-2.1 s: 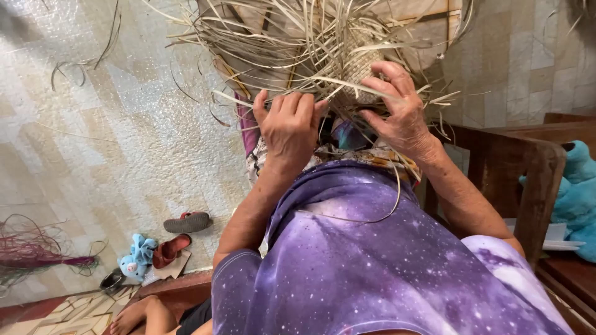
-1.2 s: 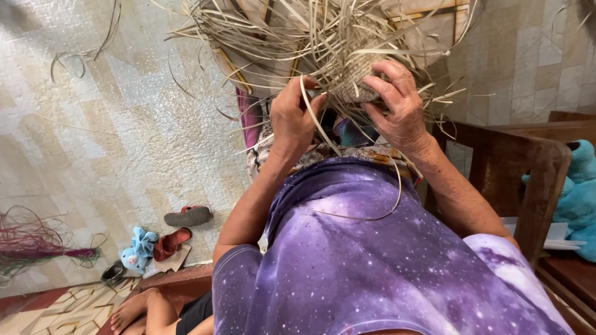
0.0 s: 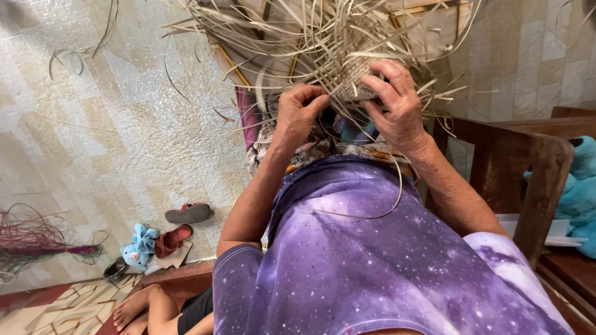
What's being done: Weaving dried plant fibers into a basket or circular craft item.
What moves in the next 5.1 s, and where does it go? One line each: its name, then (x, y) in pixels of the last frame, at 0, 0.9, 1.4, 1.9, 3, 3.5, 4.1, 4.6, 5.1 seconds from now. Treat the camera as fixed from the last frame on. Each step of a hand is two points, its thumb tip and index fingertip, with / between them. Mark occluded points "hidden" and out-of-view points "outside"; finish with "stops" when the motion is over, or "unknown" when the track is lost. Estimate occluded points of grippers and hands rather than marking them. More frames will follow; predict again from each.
partly woven straw craft with loose fiber strands: (351, 67) (350, 59) (354, 59) (359, 64) (365, 65) (358, 60) (355, 58) (361, 54) (366, 59)
left hand: (328, 98)/(329, 100) (339, 96)/(339, 92) (335, 101)/(338, 94) (342, 103)/(342, 102) (345, 94)/(346, 94) (348, 101)/(348, 101) (350, 99)/(340, 107) (345, 94)/(350, 90) (348, 90)/(347, 97)
right hand: (365, 93)/(364, 79) (327, 90)/(329, 87) (335, 81)/(332, 85) (341, 123)/(337, 120) (359, 119)/(358, 114) (363, 88)/(350, 66) (357, 89)/(333, 78) (347, 86)/(340, 76) (355, 116)/(357, 112)

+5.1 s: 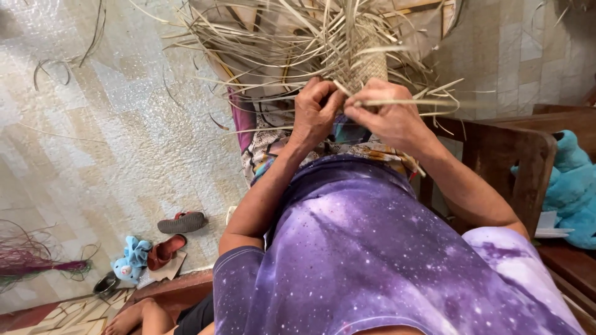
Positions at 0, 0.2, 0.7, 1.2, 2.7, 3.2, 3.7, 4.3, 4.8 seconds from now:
left hand: (341, 89)/(341, 95) (341, 88)/(341, 91) (346, 91)/(342, 94) (347, 92)/(342, 95) (348, 86)/(348, 91) (354, 92)/(349, 99) (355, 89)/(354, 92) (351, 87)/(352, 92) (350, 93)/(351, 97)
right hand: (349, 113)/(351, 109) (358, 114)/(356, 116) (359, 112)/(360, 111) (361, 89)/(347, 82) (356, 114)/(359, 107) (366, 103)/(373, 97) (367, 100)/(376, 100) (360, 99)/(362, 103) (365, 86)/(352, 81)

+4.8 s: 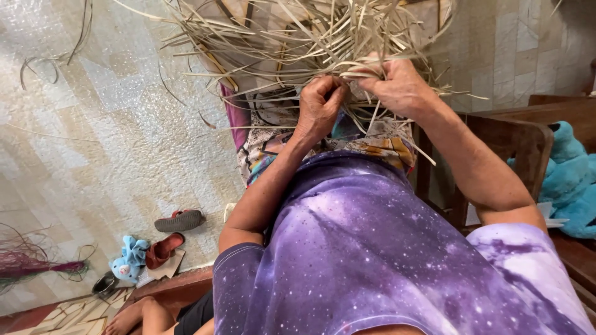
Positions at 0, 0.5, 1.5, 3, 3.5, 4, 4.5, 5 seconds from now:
left hand: (345, 89)/(346, 94) (343, 82)/(332, 99) (344, 82)/(338, 97) (342, 84)/(337, 95) (343, 75)/(342, 80) (341, 75)/(342, 84) (287, 35)/(294, 44) (259, 69)/(263, 83)
right hand: (361, 82)/(347, 77) (349, 89)/(337, 80) (359, 86)/(352, 94) (358, 92)/(353, 88) (454, 125)/(477, 62) (346, 136)/(368, 117) (369, 116)/(371, 128) (347, 116)/(359, 118)

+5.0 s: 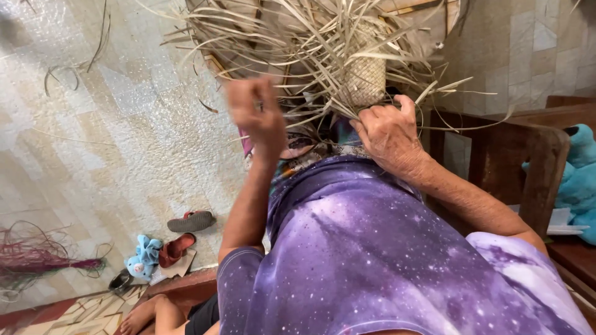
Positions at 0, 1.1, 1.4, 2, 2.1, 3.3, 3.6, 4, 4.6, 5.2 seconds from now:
partly woven straw craft with loose fiber strands: (359, 65) (359, 70) (361, 70) (360, 72) (357, 68) (355, 66) (358, 62) (344, 63) (345, 62) (342, 57)
left hand: (265, 79)/(269, 92) (338, 96)/(335, 104) (340, 91)/(338, 103) (341, 92)/(337, 104) (341, 94)/(337, 105) (341, 94)/(337, 105) (340, 92)/(335, 103) (322, 95)/(319, 113) (324, 90)/(313, 106) (330, 92)/(322, 92)
right hand: (353, 123)/(365, 125) outside/(507, 314) (522, 310)/(507, 288) (423, 197)/(416, 188) (383, 151)/(379, 142) unknown

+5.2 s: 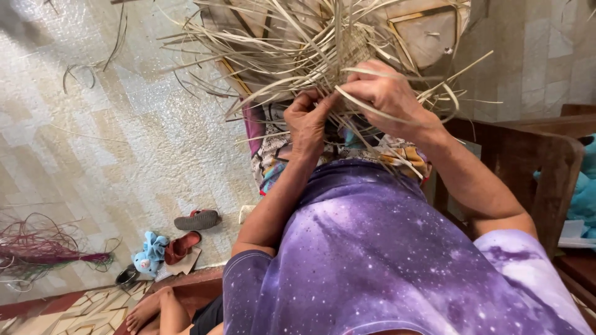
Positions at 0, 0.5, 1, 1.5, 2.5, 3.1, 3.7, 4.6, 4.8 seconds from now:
partly woven straw craft with loose fiber strands: (348, 61) (343, 58) (346, 60) (350, 63) (348, 70) (351, 72) (346, 66) (358, 74) (355, 76)
left hand: (335, 96)/(328, 96) (333, 96)/(329, 94) (334, 91)/(325, 108) (305, 89)/(314, 101) (325, 101)/(321, 108) (326, 110)/(327, 117) (331, 103)/(332, 107) (336, 102)/(340, 107) (335, 103)/(340, 108)
right hand: (344, 95)/(341, 97) (340, 82)/(331, 86) (332, 95)/(338, 90) (324, 130)/(313, 125) (361, 64)/(380, 52) (369, 77)/(383, 74) (327, 102)/(327, 102) (352, 122)/(352, 119) (348, 124)/(347, 119)

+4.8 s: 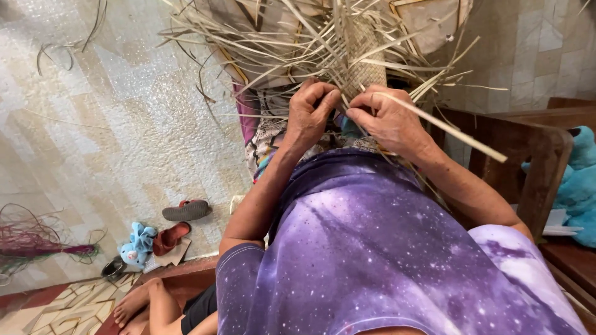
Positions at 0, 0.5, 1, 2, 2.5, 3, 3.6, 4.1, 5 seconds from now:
left hand: (336, 88)/(341, 94) (338, 96)/(339, 95) (343, 95)/(340, 98) (345, 90)/(345, 94) (349, 92)/(348, 97) (347, 91)/(346, 96) (347, 88)/(341, 97) (342, 89)/(338, 100) (351, 91)/(346, 102)
right hand: (349, 111)/(347, 106) (358, 97)/(338, 88) (350, 87)/(341, 81) (366, 101)/(366, 102) (364, 111)/(365, 109) (365, 108)/(352, 100) (361, 88)/(346, 72) (355, 88)/(357, 91) (362, 102)/(369, 86)

